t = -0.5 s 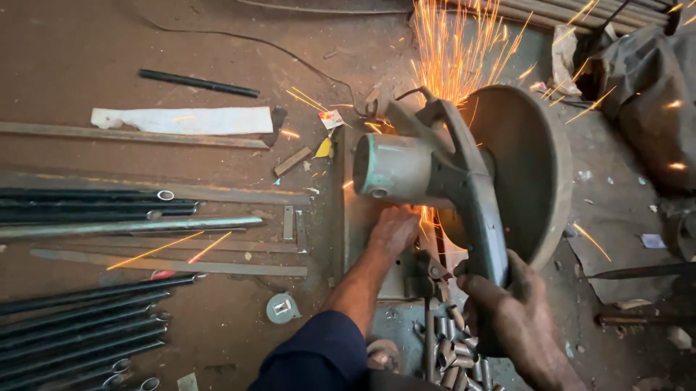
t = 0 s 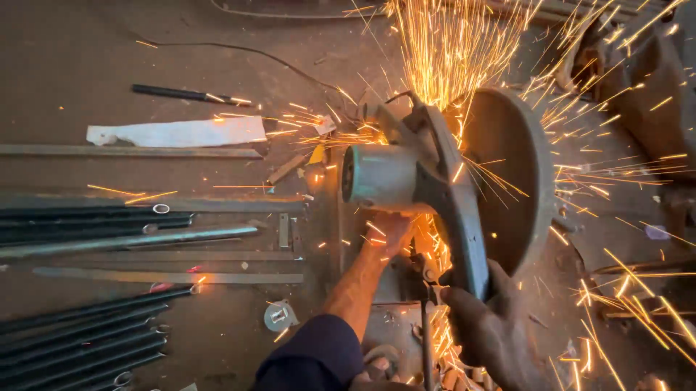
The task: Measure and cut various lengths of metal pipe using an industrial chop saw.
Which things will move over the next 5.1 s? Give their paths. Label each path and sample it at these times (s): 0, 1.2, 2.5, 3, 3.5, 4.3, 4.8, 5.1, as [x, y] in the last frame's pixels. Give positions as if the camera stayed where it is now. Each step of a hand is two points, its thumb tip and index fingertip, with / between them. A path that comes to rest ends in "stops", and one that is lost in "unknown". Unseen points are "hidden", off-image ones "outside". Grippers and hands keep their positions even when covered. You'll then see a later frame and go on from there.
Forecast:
chop saw with green motor: [446, 185] [438, 181] hidden hidden hidden outside outside outside
short steel pipe piece: hidden hidden hidden hidden [420, 246] [531, 229] [530, 230] [538, 223]
left hand: [403, 230]/[404, 228] [402, 244]/[404, 232] [268, 243]/[252, 223] unknown
right hand: [444, 285]/[454, 281] [426, 286]/[432, 275] unknown

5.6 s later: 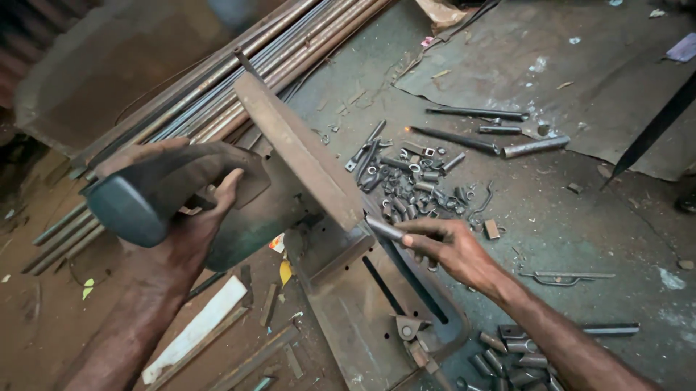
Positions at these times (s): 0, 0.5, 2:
chop saw with green motor: [252, 185] [284, 186] [271, 197]
short steel pipe piece: [398, 236] [400, 237] [416, 259]
right hand: [407, 243]/[397, 230] [407, 241]/[396, 232] [415, 251]/[410, 255]

